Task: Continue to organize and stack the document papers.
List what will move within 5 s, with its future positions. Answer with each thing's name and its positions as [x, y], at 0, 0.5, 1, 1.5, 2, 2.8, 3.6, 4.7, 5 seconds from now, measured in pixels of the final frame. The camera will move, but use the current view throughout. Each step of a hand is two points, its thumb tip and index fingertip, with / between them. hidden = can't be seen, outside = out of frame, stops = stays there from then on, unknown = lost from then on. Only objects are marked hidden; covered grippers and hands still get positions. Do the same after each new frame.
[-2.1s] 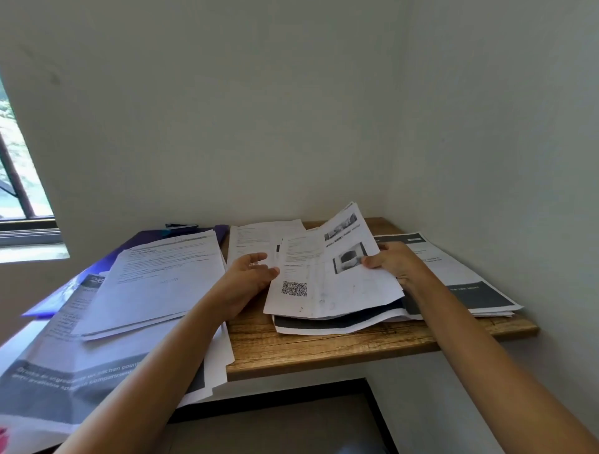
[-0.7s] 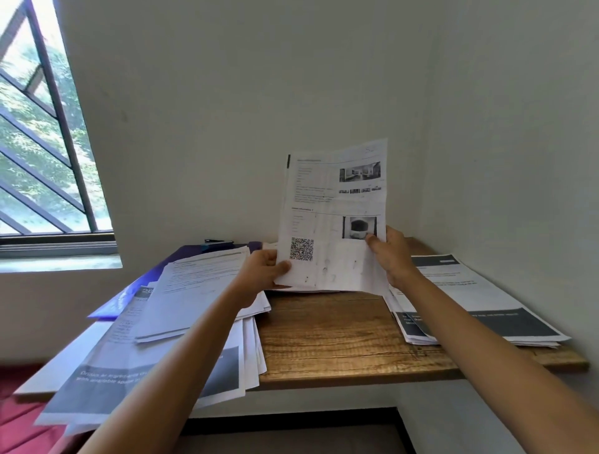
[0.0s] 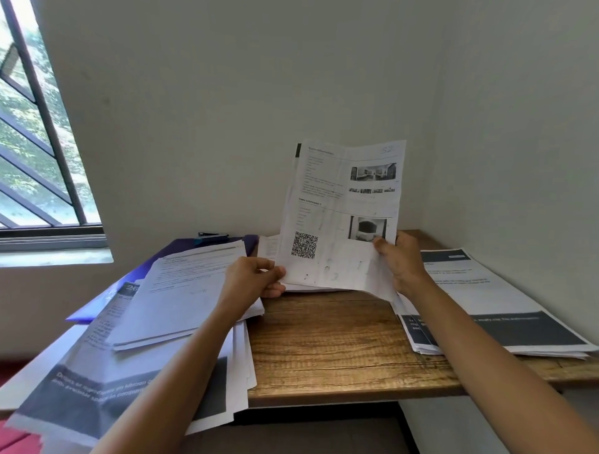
paper stack with QR-code sheet: [342, 220] [318, 237] [303, 301] [317, 315] [319, 313] [312, 305] [314, 307] [306, 307] [300, 300]
sheet headed 3638 Dressing Table: hidden hidden hidden hidden hidden [330, 231] [342, 225] [367, 274] [369, 257]
left hand: [284, 268]/[281, 265] [227, 192]/[275, 228] [263, 254]/[272, 249] [277, 250]/[282, 245] [274, 245]/[278, 242] [267, 242]/[272, 239] [269, 242]/[274, 237] [260, 243]/[265, 238] [253, 243]/[258, 238]
right hand: [373, 236]/[369, 227] [352, 252]/[346, 243] [340, 267]/[332, 268] [353, 255]/[354, 243] [359, 248]/[369, 243] [346, 265]/[349, 258] [361, 238]/[365, 236] [364, 246]/[365, 246] [402, 232]/[401, 233]

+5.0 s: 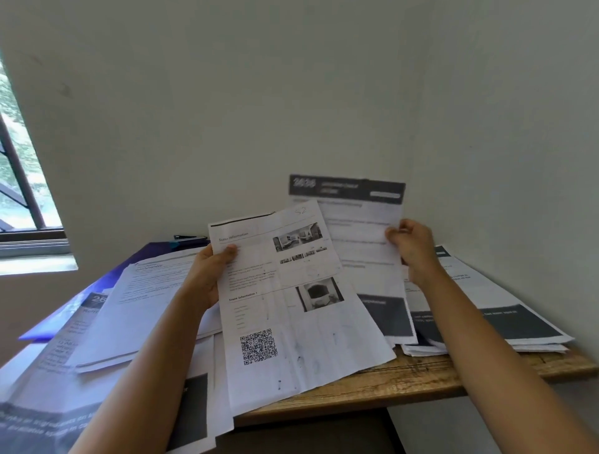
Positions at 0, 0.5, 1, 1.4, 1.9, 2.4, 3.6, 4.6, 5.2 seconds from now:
paper stack with QR-code sheet: [285, 304] [287, 303] [285, 307] [291, 307] [295, 308] [290, 312] [289, 311] [293, 318] [293, 314]
sheet headed 3638 Dressing Table: [356, 257] [391, 197] [371, 202] [307, 283] [295, 304] [290, 309] [289, 311] [291, 321] [292, 316]
left hand: [234, 246]/[240, 240] [236, 247]/[241, 242] [237, 248]/[241, 244] [235, 246]/[243, 244] [222, 229]/[247, 241] [243, 249]/[242, 244] [241, 248]/[238, 243] [244, 257]/[248, 248] [243, 253]/[243, 243]
right hand: [388, 232]/[387, 233] [432, 186]/[429, 183] [413, 189]/[410, 187] [340, 242]/[338, 240] [324, 259]/[323, 243] [320, 259]/[322, 244] [320, 252]/[318, 245] [339, 236]/[338, 237] [336, 238]/[338, 229]

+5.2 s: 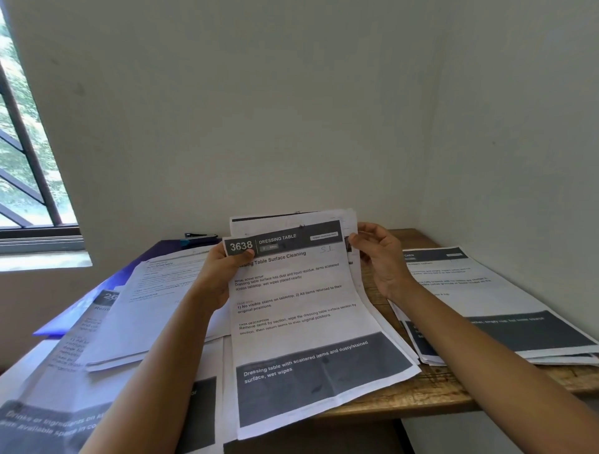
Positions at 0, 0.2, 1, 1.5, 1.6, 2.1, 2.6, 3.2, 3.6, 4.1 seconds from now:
paper stack with QR-code sheet: [304, 316] [304, 317] [303, 313] [304, 312] [305, 312] [301, 309] [306, 307] [311, 310] [316, 218] [310, 219]
sheet headed 3638 Dressing Table: [302, 318] [303, 318] [302, 316] [303, 314] [304, 314] [301, 311] [306, 308] [311, 312] [316, 223] [310, 219]
left hand: [254, 253]/[254, 242] [254, 253]/[253, 242] [252, 250]/[250, 240] [253, 250]/[252, 240] [254, 250]/[252, 240] [251, 250]/[249, 241] [256, 248]/[254, 239] [260, 238]/[255, 232] [273, 201]/[274, 193] [275, 239]/[273, 231]
right hand: [349, 238]/[351, 229] [350, 237]/[353, 230] [332, 255]/[335, 239] [338, 249]/[338, 234] [337, 251]/[342, 235] [331, 266]/[326, 253] [343, 242]/[337, 226] [339, 263]/[327, 252] [360, 185]/[355, 178] [347, 221]/[345, 212]

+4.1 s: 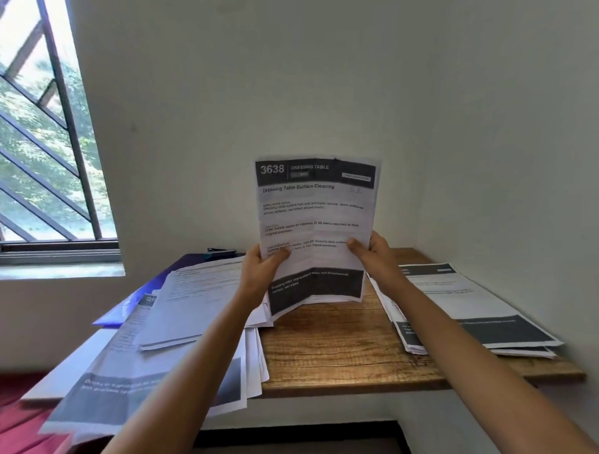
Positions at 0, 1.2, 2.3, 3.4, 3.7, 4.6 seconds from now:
paper stack with QR-code sheet: [316, 232] [330, 323] [309, 291] stops
sheet headed 3638 Dressing Table: [316, 232] [329, 320] [305, 291] stops
paper stack headed 2437 Kitchen: [461, 307] [461, 307] [461, 307] [453, 306] [465, 309] [395, 287]
left hand: [288, 251]/[287, 244] [286, 298]/[282, 289] [369, 275]/[360, 272] [373, 279]/[373, 278] [376, 266]/[370, 280] [363, 277]/[365, 267]
right hand: [347, 237]/[346, 230] [363, 306]/[369, 287] [395, 304]/[413, 289] [397, 311]/[408, 316] [410, 301]/[412, 303] [407, 249]/[440, 227]

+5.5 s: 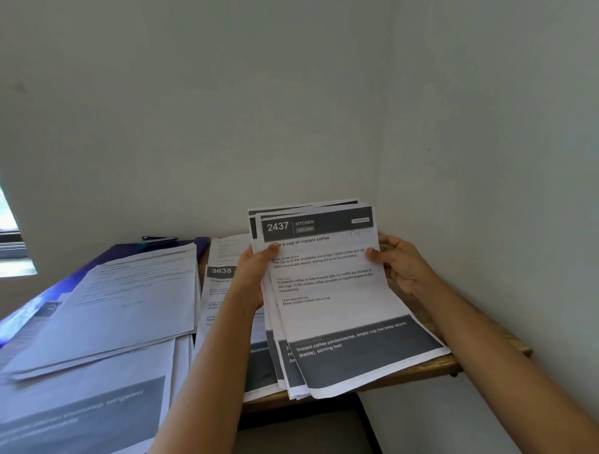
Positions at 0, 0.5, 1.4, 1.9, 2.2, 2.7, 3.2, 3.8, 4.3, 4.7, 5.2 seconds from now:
paper stack headed 2437 Kitchen: [332, 295] [334, 292] [326, 301] [328, 302] [329, 301] [328, 301] [329, 302] [327, 303] [329, 302] [330, 302] [333, 312]
left hand: [277, 246]/[278, 241] [267, 237]/[275, 241] [264, 240]/[271, 241] [265, 240]/[272, 241] [264, 240]/[271, 242] [264, 240]/[271, 241] [265, 239]/[273, 241] [264, 240]/[272, 243] [266, 241]/[273, 244] [266, 240]/[274, 244] [280, 247]/[274, 244]
right hand: [364, 253]/[364, 244] [369, 252]/[373, 244] [363, 269]/[363, 259] [366, 251]/[366, 230] [362, 254]/[362, 237] [362, 257]/[360, 242] [362, 250]/[358, 236] [363, 274]/[358, 260] [362, 249]/[357, 237] [368, 244]/[358, 238] [363, 251]/[354, 242]

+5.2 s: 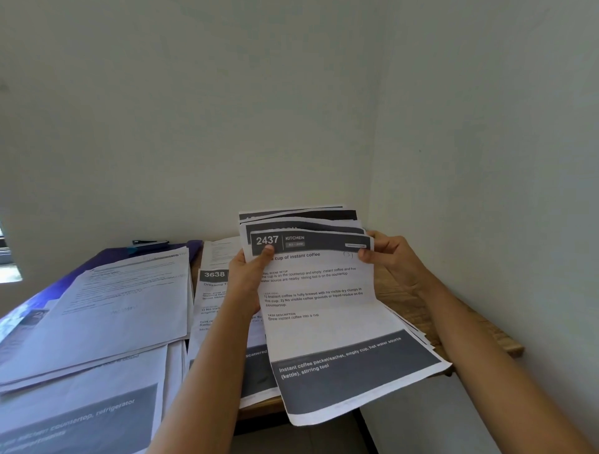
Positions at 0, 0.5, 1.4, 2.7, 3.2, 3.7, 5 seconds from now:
paper stack headed 2437 Kitchen: [328, 314] [329, 311] [334, 304] [330, 306] [331, 306] [331, 310] [336, 324]
sheet headed 1226 Dining Area: hidden hidden [381, 240] [373, 184] [379, 172] [384, 255] [396, 309]
left hand: [274, 249]/[268, 247] [268, 248]/[271, 244] [262, 253]/[268, 252] [261, 256]/[267, 255] [261, 257]/[267, 255] [262, 257]/[268, 253] [280, 270]/[278, 264]
right hand: [357, 252]/[348, 244] [365, 240]/[361, 238] [381, 228]/[377, 234] [414, 173]/[422, 142] [423, 159]/[433, 126] [386, 225]/[378, 204] [357, 263]/[364, 271]

